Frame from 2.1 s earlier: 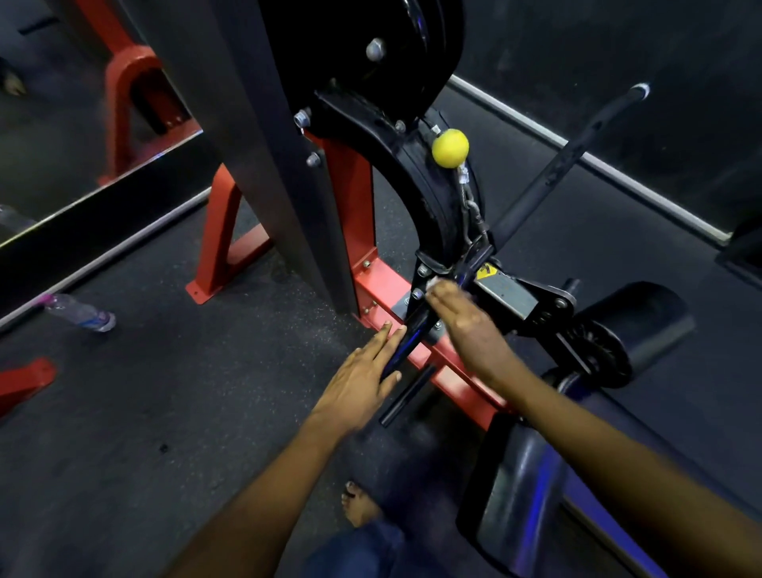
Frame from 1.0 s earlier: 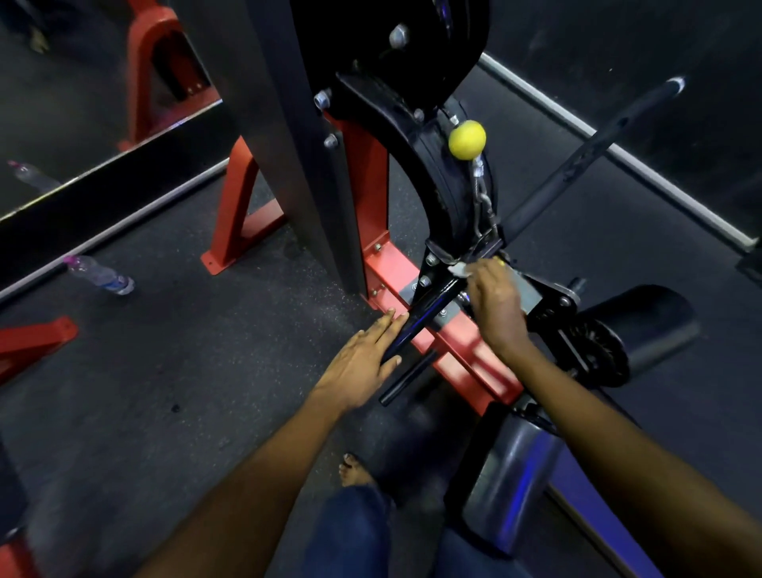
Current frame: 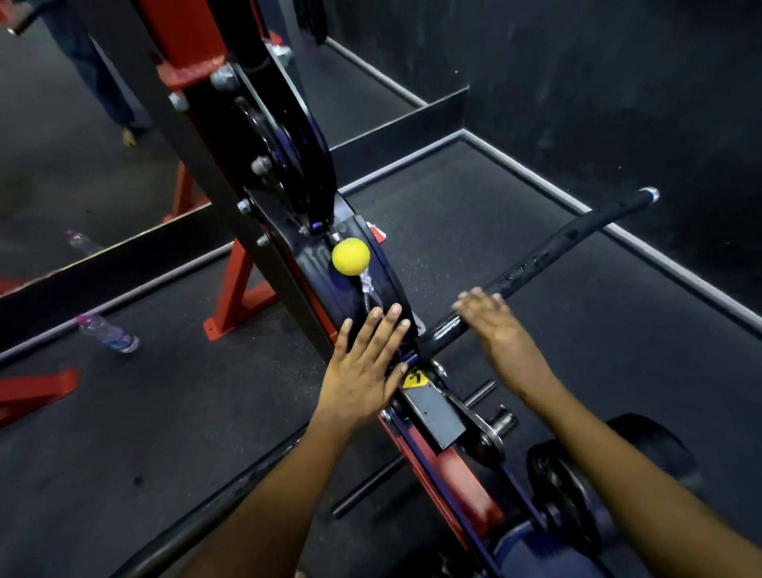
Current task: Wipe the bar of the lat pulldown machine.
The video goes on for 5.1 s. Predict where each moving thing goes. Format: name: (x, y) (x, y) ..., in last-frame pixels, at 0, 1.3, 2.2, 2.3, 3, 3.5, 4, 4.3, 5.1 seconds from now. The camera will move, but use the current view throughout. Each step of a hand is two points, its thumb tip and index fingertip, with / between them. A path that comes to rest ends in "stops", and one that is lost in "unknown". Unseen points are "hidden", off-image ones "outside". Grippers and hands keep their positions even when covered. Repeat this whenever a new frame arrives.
small white wipe: (457, 306) hidden (437, 333) (500, 274) (506, 276) (500, 274) (525, 252) (507, 290) (523, 259)
left hand: (402, 358)/(402, 313) (404, 360)/(402, 315) (405, 362)/(404, 316) (404, 361)/(403, 316) (477, 322)/(466, 285) (478, 321)/(465, 292) (486, 314)/(485, 272) stops
right hand: (492, 324)/(469, 301) (478, 345)/(443, 328) (494, 338)/(455, 320) (538, 316)/(503, 278) (551, 295)/(518, 270) (537, 287)/(510, 276) (573, 272)/(541, 245) (553, 312)/(512, 285) (548, 283)/(524, 256)

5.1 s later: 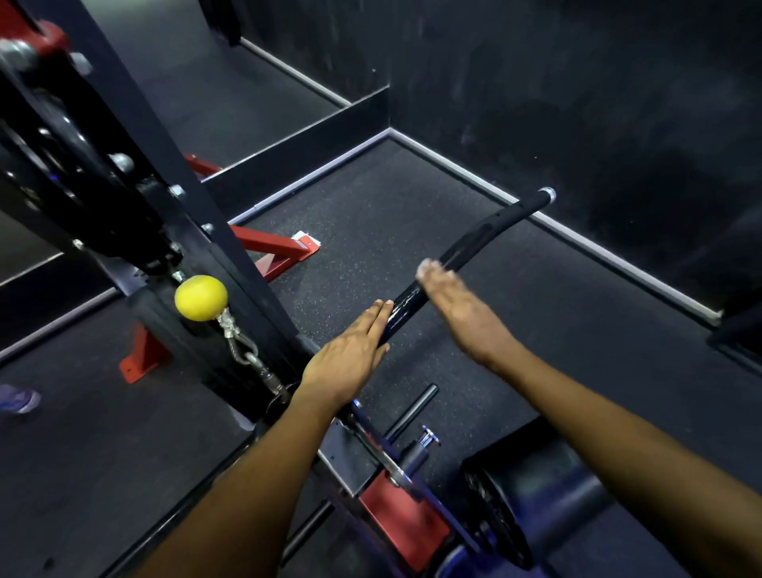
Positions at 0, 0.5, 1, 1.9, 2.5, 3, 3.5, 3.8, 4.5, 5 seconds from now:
small white wipe: (424, 269) (413, 284) (470, 227) (465, 276) (373, 369) (309, 480) (238, 504) (217, 522) (221, 511) outside
left hand: (390, 337)/(388, 291) (391, 338)/(388, 294) (420, 307)/(414, 267) (394, 336)/(391, 296) (344, 377)/(370, 328) (185, 542)/(183, 479) outside/(160, 520) outside/(137, 515) outside outside
right hand: (452, 293)/(425, 265) (459, 302)/(423, 274) (504, 253)/(473, 228) (454, 289)/(451, 276) (379, 373)/(370, 357) (313, 489)/(290, 483) (260, 490)/(239, 484) (225, 528)/(206, 520) (207, 538)/(186, 535) outside

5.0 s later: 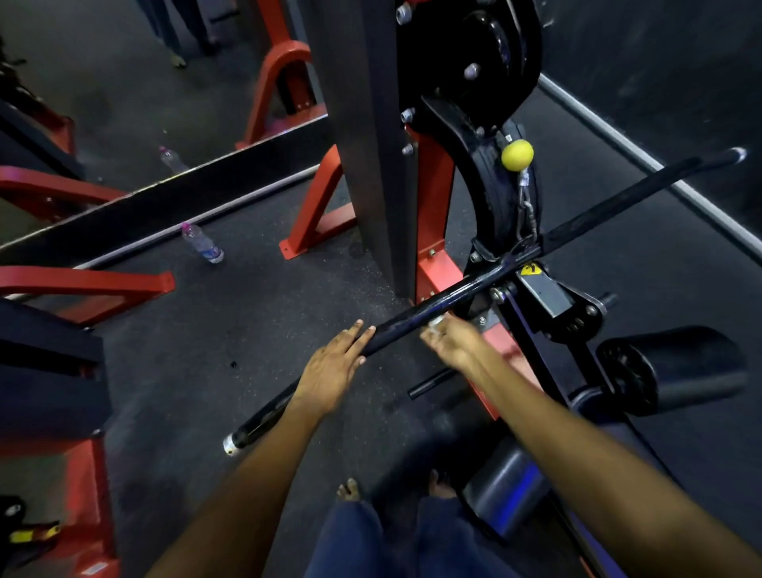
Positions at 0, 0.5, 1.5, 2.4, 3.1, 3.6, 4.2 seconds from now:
small white wipe: (437, 323) (375, 358) (306, 370) (342, 378) (315, 437) outside hidden
left hand: (362, 356)/(368, 323) (313, 391)/(314, 353) (275, 427)/(279, 388) (263, 435)/(264, 394) (259, 436)/(266, 398) outside unknown
right hand: (431, 332)/(431, 319) (380, 362)/(374, 349) (327, 391)/(316, 365) (335, 384)/(331, 363) (318, 452)/(319, 432) outside unknown

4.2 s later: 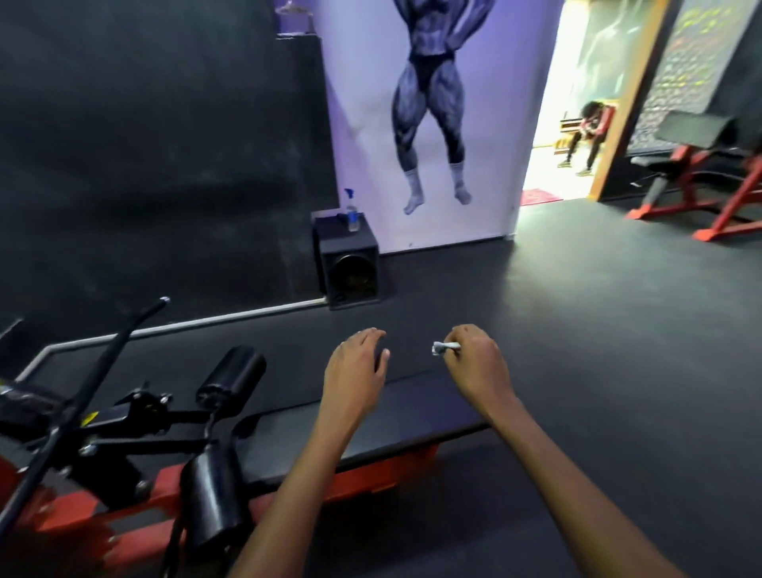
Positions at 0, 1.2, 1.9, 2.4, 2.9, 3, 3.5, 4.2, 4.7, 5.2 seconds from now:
small white wipe: (444, 347) (556, 196) (452, 183) (366, 191) (294, 210) (278, 214) (204, 240) (159, 296) (126, 342) (144, 322)
left hand: (385, 346)/(381, 326) (540, 197)/(532, 190) (442, 183)/(433, 181) (369, 197)/(357, 197) (293, 217)/(279, 217) (278, 221)/(264, 222) (201, 257)/(186, 260) (119, 331)/(103, 337) (113, 342)/(113, 354) (126, 338)/(112, 343)
right hand: (449, 350)/(449, 353) (558, 194)/(557, 197) (452, 180)/(451, 183) (367, 190)/(367, 193) (293, 209)/(295, 211) (277, 214)/(280, 215) (202, 240)/(205, 240) (162, 293)/(155, 297) (146, 336)/(130, 335) (163, 322)/(142, 317)

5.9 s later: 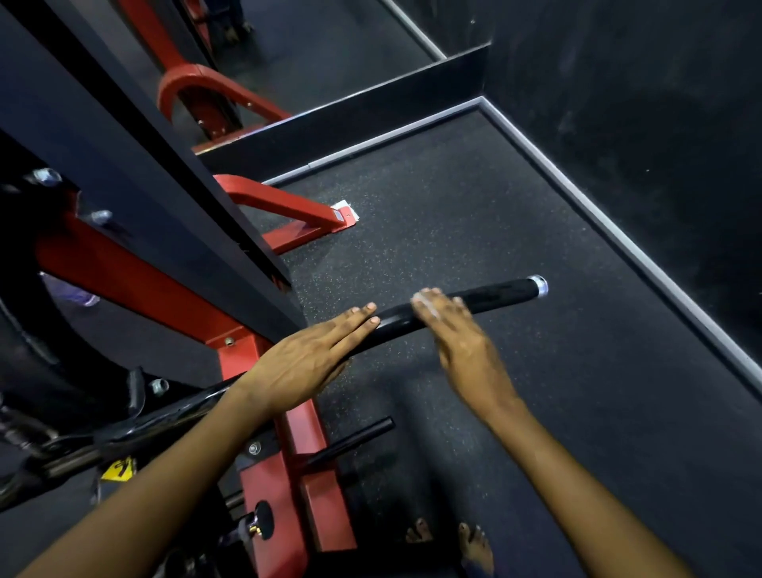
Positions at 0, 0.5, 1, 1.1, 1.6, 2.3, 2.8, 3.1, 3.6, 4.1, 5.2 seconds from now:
small white wipe: (423, 301) (493, 285) (487, 286) (425, 294) (462, 289) (478, 287) (527, 280) (489, 285) (547, 325) (500, 314) (535, 282)
left hand: (342, 357)/(369, 312) (342, 355)/(369, 313) (342, 356)/(369, 315) (343, 359)/(371, 314) (416, 329)/(426, 286) (399, 343)/(417, 301) (403, 335)/(416, 300) (403, 336)/(416, 299) (402, 332)/(416, 295) stops
right hand: (459, 331)/(441, 292) (502, 318)/(494, 285) (483, 325)/(476, 286) (446, 345)/(428, 299) (495, 322)/(483, 285) (492, 323)/(474, 286) (520, 310)/(519, 276) (489, 328)/(486, 288) (537, 316)/(534, 309) (502, 314)/(495, 300) (537, 294)/(537, 281)

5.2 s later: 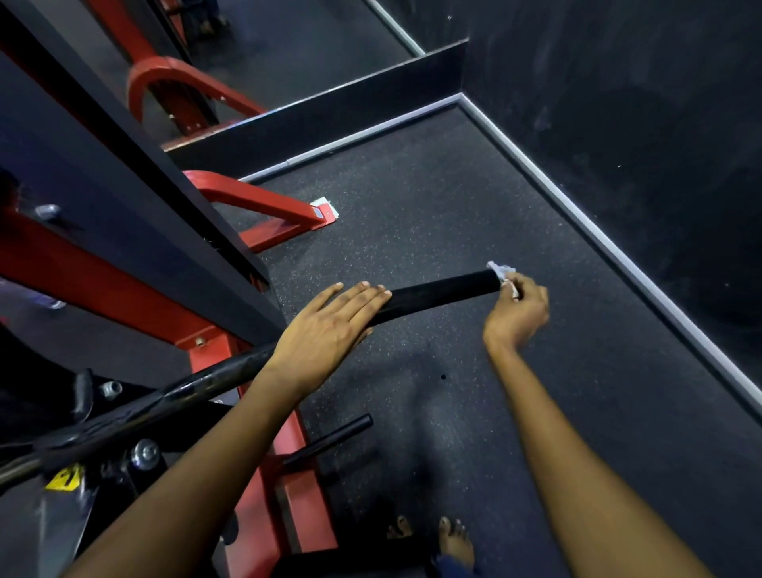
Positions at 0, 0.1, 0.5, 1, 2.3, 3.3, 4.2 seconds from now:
small white wipe: (502, 275) (496, 274) (428, 319) (454, 305) (423, 270) (390, 335) (290, 381)
left hand: (367, 323)/(378, 286) (366, 322)/(377, 285) (368, 323)/(379, 286) (360, 324)/(369, 285) (293, 347)/(287, 320) (245, 363)/(243, 352) (192, 381)/(204, 368)
right hand: (504, 287)/(504, 274) (489, 293)/(492, 279) (434, 317)/(438, 307) (460, 301)/(449, 287) (414, 299)/(417, 262) (392, 343)/(392, 329) (310, 383)/(300, 370)

